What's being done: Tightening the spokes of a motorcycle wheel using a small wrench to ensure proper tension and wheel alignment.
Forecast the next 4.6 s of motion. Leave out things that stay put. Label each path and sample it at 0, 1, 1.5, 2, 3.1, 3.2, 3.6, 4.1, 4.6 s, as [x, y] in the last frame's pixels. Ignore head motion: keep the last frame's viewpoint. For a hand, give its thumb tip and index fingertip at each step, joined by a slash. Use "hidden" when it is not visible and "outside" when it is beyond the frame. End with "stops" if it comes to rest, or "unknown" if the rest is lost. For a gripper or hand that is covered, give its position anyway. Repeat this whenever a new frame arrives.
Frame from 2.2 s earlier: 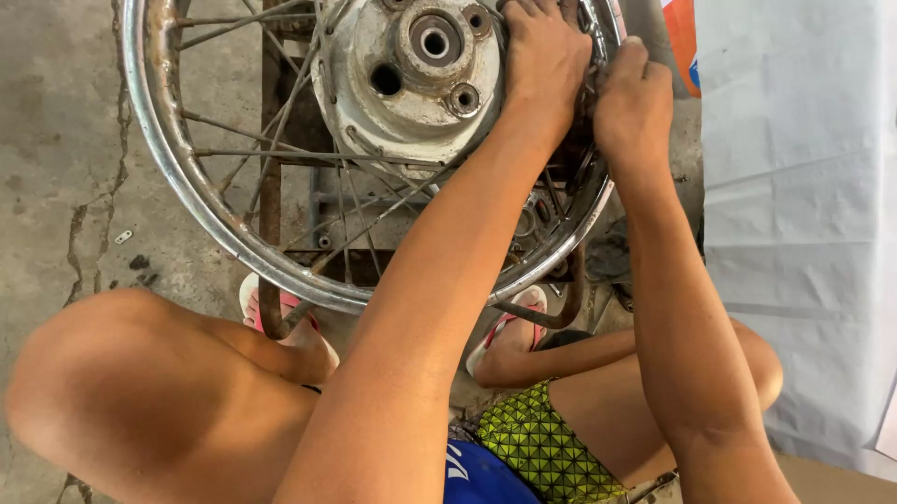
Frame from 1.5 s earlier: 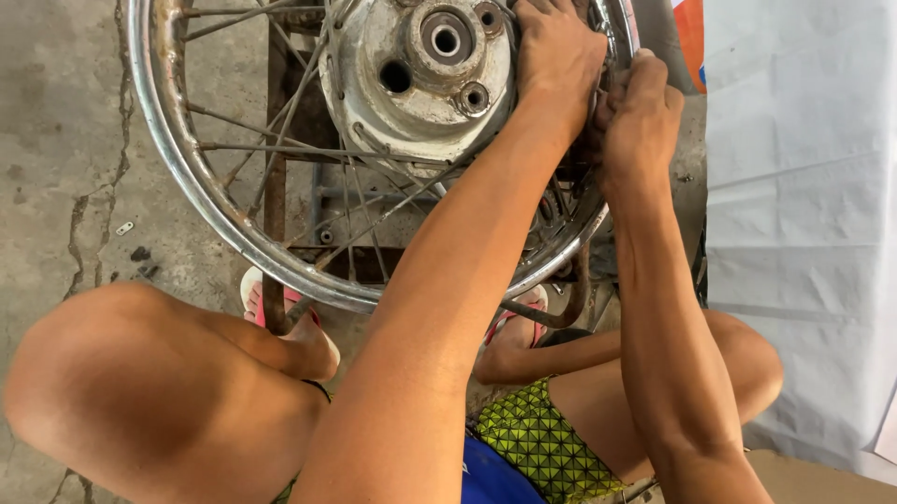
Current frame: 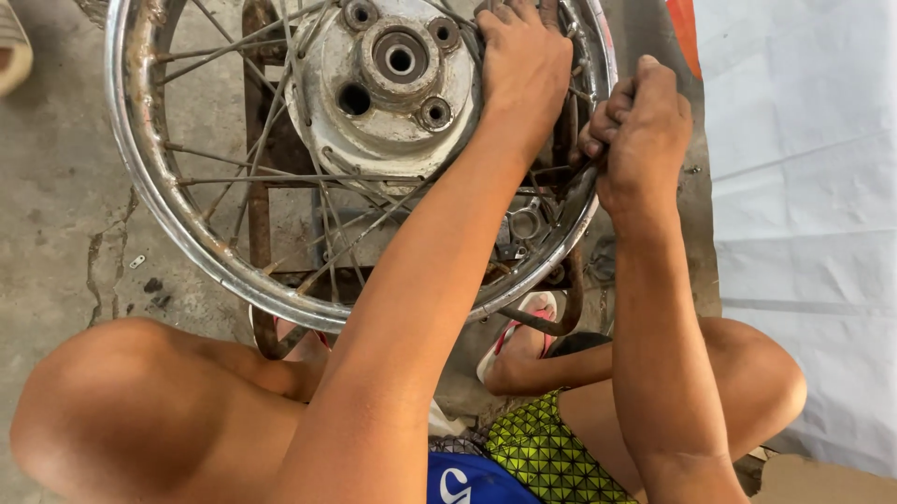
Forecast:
small metal spoke wrench: [589, 171] [576, 158] [571, 137] [566, 149] [589, 221] [620, 183] [581, 144] [571, 136] [567, 141]
left hand: [543, 50]/[522, 27] [558, 54]/outside [545, 66]/outside [547, 63]/[528, 26] [536, 64]/[525, 3] [536, 58]/[525, 2] [537, 57]/[514, 2] [545, 73]/outside [535, 71]/[522, 3]
right hand: [656, 62]/[638, 101] [591, 58]/[602, 73] [601, 63]/[591, 106] [608, 74]/[588, 118] [602, 235]/[605, 221] [649, 185]/[659, 163] [608, 103]/[606, 79] [580, 92]/[588, 61] [585, 85]/[581, 79]

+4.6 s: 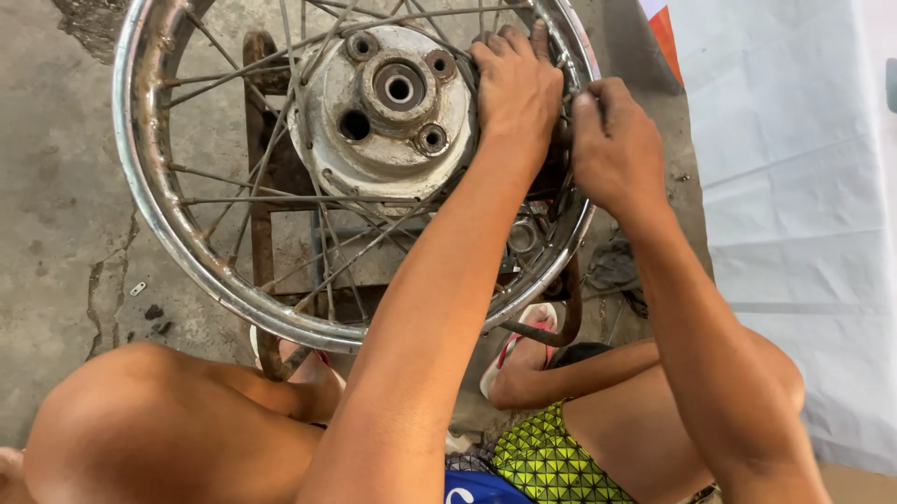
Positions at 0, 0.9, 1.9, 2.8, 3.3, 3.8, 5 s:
small metal spoke wrench: [570, 157] [564, 261] [582, 148] [566, 158] [569, 228] [623, 163] [570, 150]
left hand: [535, 88]/[521, 25] [532, 75]/[511, 41] [532, 70]/[520, 14] [540, 82]/[516, 16] [527, 66]/[503, 36] [523, 65]/[508, 22] [526, 70]/[509, 21]
right hand: [586, 104]/[582, 97] [564, 290]/[561, 290] [602, 104]/[590, 89] [571, 106]/[577, 76] [586, 256]/[572, 223] [658, 133]/[663, 113] [579, 124]/[571, 94]

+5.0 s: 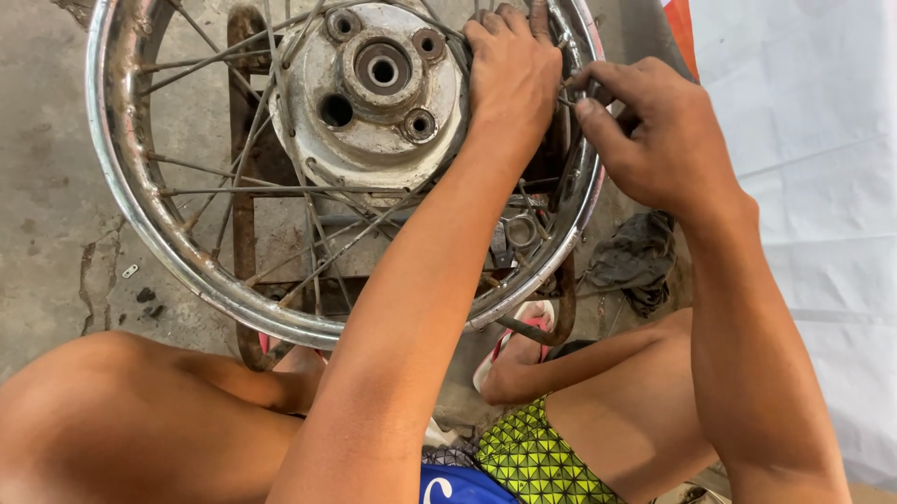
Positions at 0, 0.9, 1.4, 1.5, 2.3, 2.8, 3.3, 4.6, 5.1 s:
small metal spoke wrench: [580, 140] [596, 136] [591, 131] [592, 130] [583, 144] [560, 243] [597, 205] [573, 208] [598, 219]
left hand: [536, 54]/[519, 1] [530, 45]/[515, 18] [529, 51]/[513, 28] [527, 51]/[515, 24] [532, 64]/[510, 24] [527, 41]/[510, 8] [523, 44]/[508, 14] [530, 45]/[511, 7] [530, 48]/[513, 8]
right hand: [590, 111]/[582, 79] [617, 117]/[612, 93] [615, 104]/[606, 81] [616, 103]/[606, 80] [594, 129]/[585, 108] [584, 300]/[577, 270] [627, 210]/[623, 174] [589, 247]/[582, 212] [624, 242]/[619, 203]

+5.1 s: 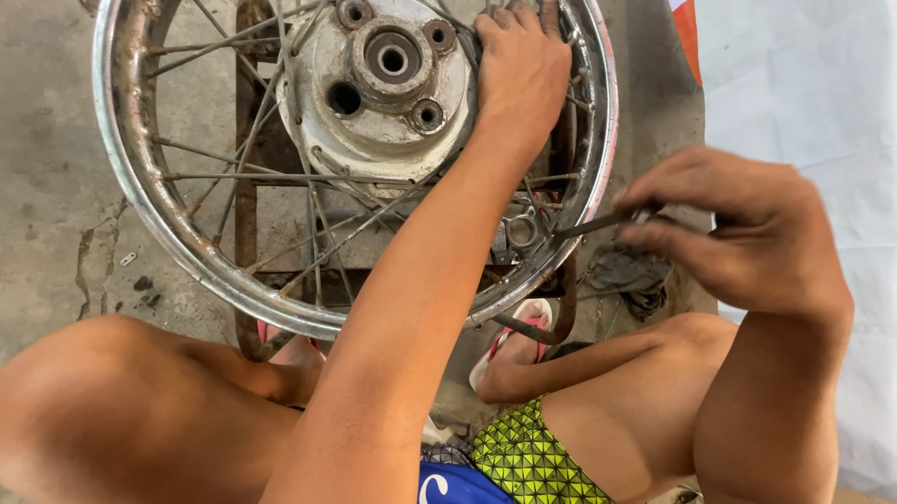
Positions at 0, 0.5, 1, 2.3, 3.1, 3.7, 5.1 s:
small metal spoke wrench: [607, 221] [613, 148] [597, 144] [621, 166] [587, 132] [584, 140] [607, 151]
left hand: [539, 51]/[523, 11] [539, 54]/[523, 3] [539, 58]/[522, 12] [531, 51]/[519, 29] [533, 51]/[520, 25] stops
right hand: [632, 244]/[628, 206] [643, 118]/[645, 85] [621, 112]/[615, 79] [648, 141]/[658, 99] [609, 100]/[600, 83] [595, 108]/[596, 58] [623, 140]/[628, 90]

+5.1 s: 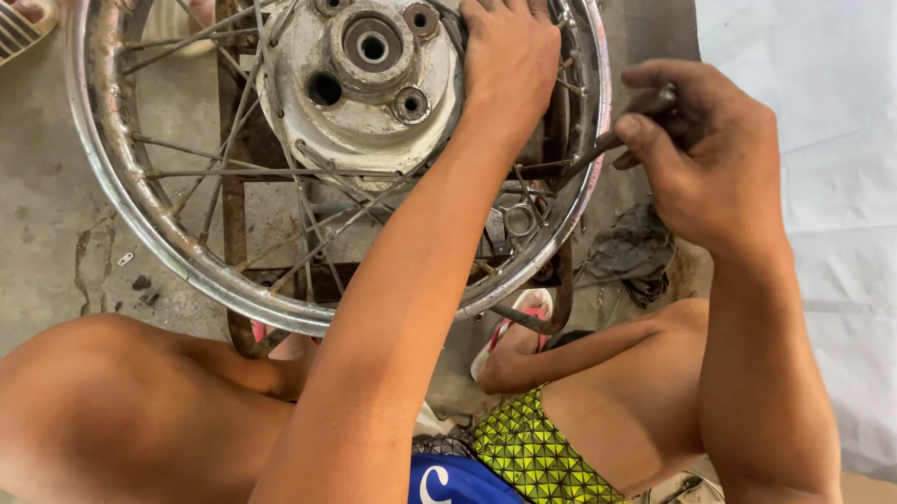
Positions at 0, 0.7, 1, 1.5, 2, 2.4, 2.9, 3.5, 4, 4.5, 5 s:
small metal spoke wrench: [610, 140] [580, 126] [576, 132] [568, 234] [628, 169] [615, 181] [626, 196] [597, 228] [533, 283] [399, 225] [164, 217]
left hand: [527, 41]/[516, 4] [529, 41]/[514, 17] [528, 45]/[514, 17] [531, 61]/[531, 52] [494, 194]/[536, 139] [476, 250]/[485, 183] [511, 334]/[494, 238] [481, 322]/[476, 229] [497, 318]/[490, 227] [102, 180]/[42, 132] [90, 218]/[76, 182]
right hand: [627, 127]/[632, 74] [591, 108]/[582, 55] [584, 115]/[579, 84] [587, 247]/[559, 217] [649, 146]/[656, 95] [635, 165]/[643, 146] [650, 189]/[663, 174] [619, 204]/[649, 221] [522, 256]/[549, 269] [373, 233]/[366, 216] [148, 231]/[166, 223]

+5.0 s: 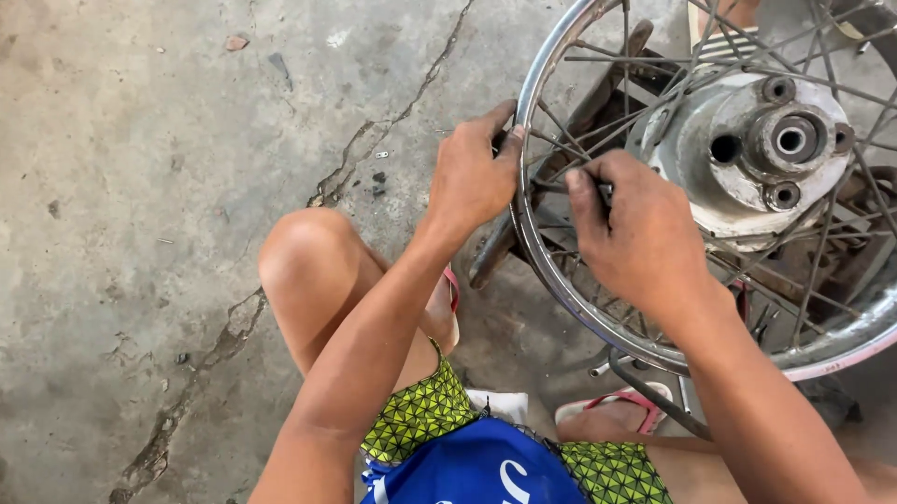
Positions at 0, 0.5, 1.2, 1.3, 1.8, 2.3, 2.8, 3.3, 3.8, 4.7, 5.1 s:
small metal spoke wrench: [596, 182] [563, 133] outside outside [883, 406] [850, 446] outside [890, 416] [767, 430] [884, 411] [815, 436]
left hand: [512, 138]/[510, 106] [530, 144]/[525, 117] [709, 324]/[739, 259] [716, 385]/[744, 314] [640, 412]/[715, 338] [653, 394]/[717, 323] [644, 396]/[715, 318] [638, 396]/[714, 319] [641, 395]/[707, 315] [631, 395]/[710, 316] [640, 396]/[706, 315]
right hand: [578, 183]/[588, 186] [545, 136]/[548, 146] outside outside outside/[896, 402] [831, 444]/[847, 428] outside outside [749, 422]/[779, 412] outside [790, 447]/[814, 443]

